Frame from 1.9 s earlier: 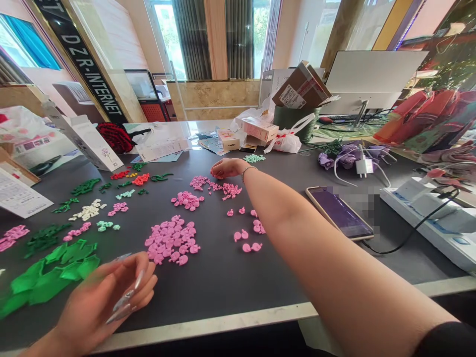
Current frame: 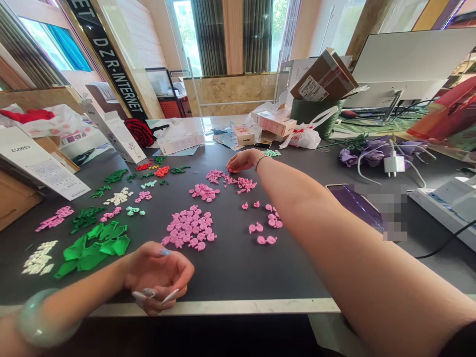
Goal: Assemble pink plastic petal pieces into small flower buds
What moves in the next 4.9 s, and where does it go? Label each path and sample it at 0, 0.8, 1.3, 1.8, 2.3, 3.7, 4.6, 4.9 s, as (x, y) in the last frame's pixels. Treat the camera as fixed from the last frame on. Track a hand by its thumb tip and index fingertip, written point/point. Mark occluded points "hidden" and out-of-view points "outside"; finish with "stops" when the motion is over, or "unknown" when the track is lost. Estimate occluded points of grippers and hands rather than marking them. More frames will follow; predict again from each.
small pink petal piece: (228, 169) (236, 157) (255, 150) (273, 183) (262, 190) (261, 198) (262, 197) (264, 195)
left hand: (169, 257)/(171, 290) (165, 264)/(175, 301) (170, 275)/(179, 310) (241, 213)/(228, 218) (251, 210)/(236, 211) (243, 202)/(234, 209) (248, 203)/(245, 196) (244, 192)/(240, 195)
right hand: (224, 164)/(223, 168) (237, 152)/(234, 155) (258, 151)/(251, 149) (274, 187)/(271, 186) (262, 192)/(263, 192) (258, 199)/(260, 199) (261, 197)/(262, 197) (262, 195)/(265, 196)

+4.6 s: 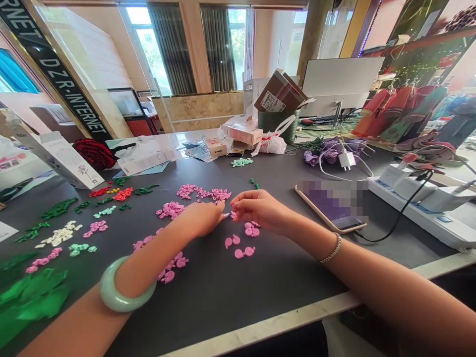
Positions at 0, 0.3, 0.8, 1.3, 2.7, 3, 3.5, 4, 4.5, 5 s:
pink teardrop petal piece: hidden hidden (218, 198) (224, 200) (226, 205) (227, 207) hidden hidden hidden hidden
left hand: (223, 215)/(221, 209) (217, 204)/(213, 208) (220, 197)/(214, 198) (230, 205)/(227, 199) (234, 215)/(227, 212) (236, 216)/(230, 216) (234, 205)/(232, 217) (231, 206)/(225, 220) (230, 205)/(223, 220) (232, 210)/(225, 221)
right hand: (231, 207)/(233, 207) (232, 205)/(237, 205) (231, 207)/(237, 206) (238, 200)/(243, 201) (229, 212)/(233, 203) (229, 214)/(232, 206) (233, 209)/(232, 207) (234, 208)/(231, 204) (230, 212)/(231, 212) (232, 212)/(230, 213)

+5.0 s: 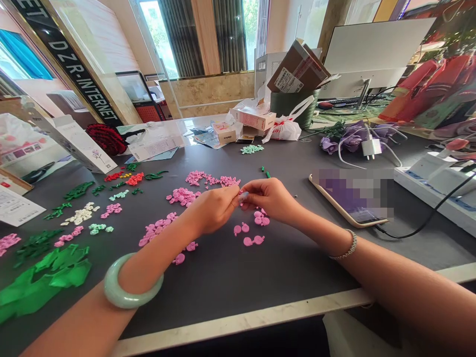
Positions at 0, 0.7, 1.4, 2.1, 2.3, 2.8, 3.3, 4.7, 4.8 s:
left hand: (242, 197)/(234, 209) (239, 195)/(231, 212) (242, 194)/(234, 213) (238, 184)/(236, 208) (235, 185)/(236, 208) (240, 186)/(236, 206) (245, 199)/(228, 200) (235, 198)/(232, 206) (236, 199)/(232, 206)

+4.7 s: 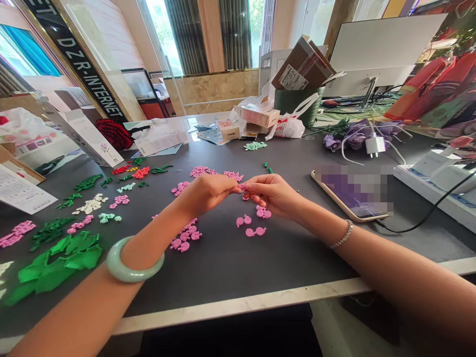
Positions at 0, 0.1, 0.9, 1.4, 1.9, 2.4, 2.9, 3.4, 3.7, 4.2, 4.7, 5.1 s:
pink teardrop petal piece: (240, 187) (240, 188) (236, 181) (235, 180) (232, 179) (230, 176) (235, 177) (238, 180) (238, 181) (242, 185) (246, 194) (242, 182)
left hand: (238, 190)/(235, 198) (239, 190)/(235, 198) (236, 183)/(229, 198) (237, 182)/(232, 193) (241, 185)/(223, 179) (235, 169)/(237, 165) (242, 180)/(239, 172) (245, 187)/(235, 181) (246, 189)/(235, 184) (249, 192)/(238, 189) (255, 204)/(242, 201) (254, 191)/(238, 192)
right hand: (242, 187)/(242, 193) (243, 187)/(242, 192) (261, 189)/(244, 175) (247, 183)/(243, 171) (250, 174)/(267, 170) (249, 177)/(267, 169) (246, 185)/(256, 182) (247, 190)/(253, 184) (246, 189)/(255, 185) (247, 188)/(254, 184) (247, 189)/(255, 185) (248, 183)/(248, 178)

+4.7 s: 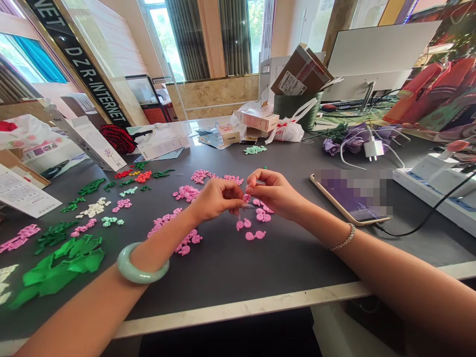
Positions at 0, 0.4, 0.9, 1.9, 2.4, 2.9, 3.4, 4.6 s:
pink teardrop petal piece: (245, 197) (242, 186) (241, 187) hidden hidden (241, 199) stops
left hand: (255, 208)/(242, 205) (253, 195)/(237, 195) (251, 194)/(238, 196) (243, 199)/(236, 202) (242, 199)/(235, 202) (247, 203)/(235, 205) (243, 207)/(231, 199) (239, 201)/(230, 204)
right hand: (246, 193)/(254, 189) (247, 187)/(248, 182) (244, 191)/(247, 187) (244, 195)/(241, 197) (245, 195)/(243, 199) (241, 199)/(241, 199) (240, 201)/(241, 195) (239, 198)/(237, 196)

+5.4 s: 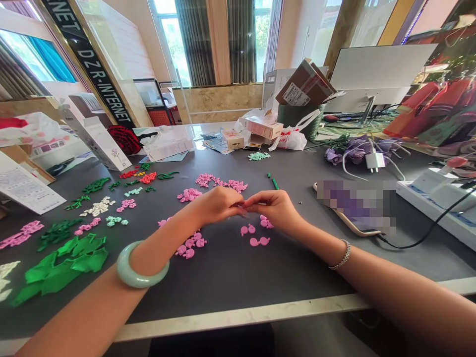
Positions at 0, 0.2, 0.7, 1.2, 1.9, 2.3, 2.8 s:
pink teardrop petal piece: hidden hidden hidden (183, 170) (197, 173) (225, 190) (231, 196)
left hand: (246, 212)/(242, 212) (245, 217)/(242, 215) (193, 164)/(191, 175) (182, 171)/(188, 167) (199, 176)/(201, 172) (225, 193)/(228, 190) (234, 201)/(235, 200)
right hand: (246, 208)/(244, 208) (244, 212)/(247, 211) (236, 205)/(232, 207) (219, 191)/(213, 194) (221, 183)/(219, 184) (242, 193)/(242, 191) (235, 200)/(236, 197)

